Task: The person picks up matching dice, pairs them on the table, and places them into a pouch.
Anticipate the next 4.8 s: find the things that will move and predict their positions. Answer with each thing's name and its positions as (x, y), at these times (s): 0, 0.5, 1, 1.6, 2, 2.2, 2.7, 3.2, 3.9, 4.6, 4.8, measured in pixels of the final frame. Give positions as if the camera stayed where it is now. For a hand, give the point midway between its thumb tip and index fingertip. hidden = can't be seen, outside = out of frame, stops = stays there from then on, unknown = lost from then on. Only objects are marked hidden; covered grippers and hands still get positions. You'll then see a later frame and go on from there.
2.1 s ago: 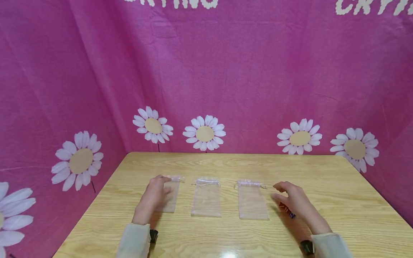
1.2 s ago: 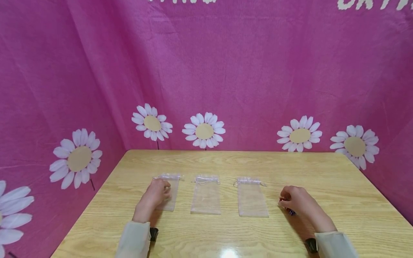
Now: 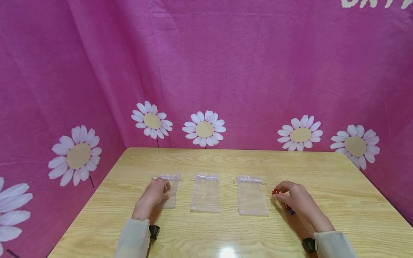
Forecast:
red die: (275, 193) (273, 186) (272, 182) (258, 186) (243, 190) (237, 191) (223, 193) (217, 207) (209, 227) (210, 237) (210, 238)
right hand: (272, 192) (271, 184) (270, 180) (258, 185) (244, 188) (238, 189) (224, 191) (217, 205) (209, 225) (209, 236) (210, 238)

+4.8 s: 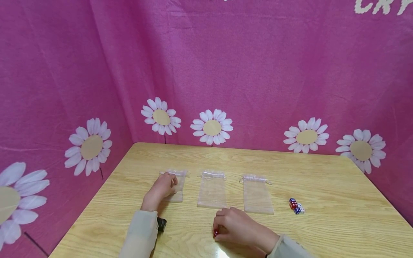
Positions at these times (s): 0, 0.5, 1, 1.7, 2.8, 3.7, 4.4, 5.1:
right hand: (216, 232) (217, 231) (223, 213) (246, 202) (288, 196) (290, 200) (288, 202) (288, 198)

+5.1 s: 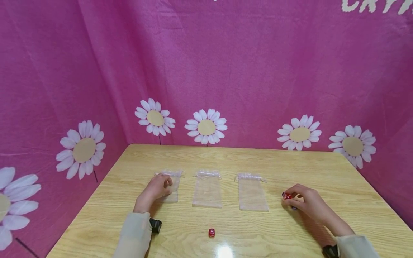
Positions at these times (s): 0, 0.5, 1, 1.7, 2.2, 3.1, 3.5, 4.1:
red die: (288, 196) (292, 192) (294, 193) (266, 197) (238, 199) (223, 220) (222, 229) (221, 230)
right hand: (282, 195) (289, 190) (291, 191) (265, 195) (238, 197) (222, 219) (221, 228) (221, 229)

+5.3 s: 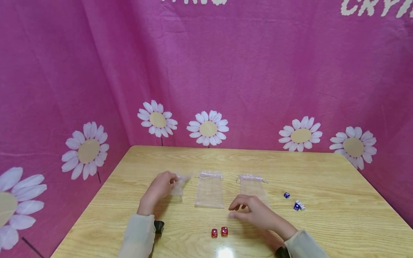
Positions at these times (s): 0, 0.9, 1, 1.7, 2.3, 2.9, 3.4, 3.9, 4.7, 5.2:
sheer drawstring pouch: (178, 184) (194, 177) (198, 177) (219, 184) (219, 186) (211, 194) (206, 191) (203, 200) (204, 210) (205, 213)
left hand: (181, 181) (197, 176) (202, 177) (220, 186) (223, 189) (212, 176) (200, 172) (197, 188) (199, 198) (202, 203)
right hand: (230, 209) (235, 198) (235, 196) (228, 179) (224, 179) (219, 183) (214, 184) (212, 196) (219, 201) (218, 207)

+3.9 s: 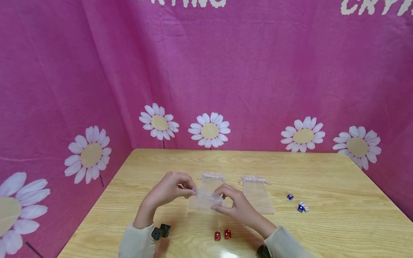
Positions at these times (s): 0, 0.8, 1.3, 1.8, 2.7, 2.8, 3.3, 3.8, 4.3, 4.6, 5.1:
red die: (228, 234) (228, 234) (228, 234) (228, 234) (228, 234) (228, 234) (227, 233) (230, 229) (243, 214) (245, 213) (234, 208)
sheer drawstring pouch: (205, 203) (207, 212) (208, 215) (209, 216) (211, 214) stops
left hand: (199, 190) (201, 200) (204, 205) stops
right hand: (214, 198) (222, 203) (221, 209) (223, 207) (234, 213) (233, 217) (228, 231) (229, 227) (244, 212) (247, 211) (235, 206)

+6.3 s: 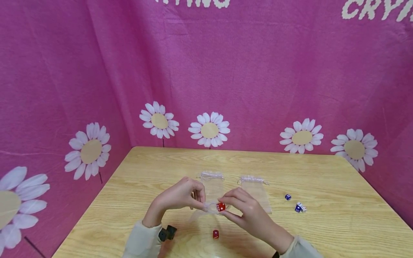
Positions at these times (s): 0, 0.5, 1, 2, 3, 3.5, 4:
red die: (216, 234) (216, 234) (216, 234) (216, 233) (243, 201) (235, 203) (219, 203)
red die: (221, 206) (203, 214) stops
right hand: (220, 203) (221, 204) (235, 204) (215, 232) (243, 199) (236, 200) (221, 201)

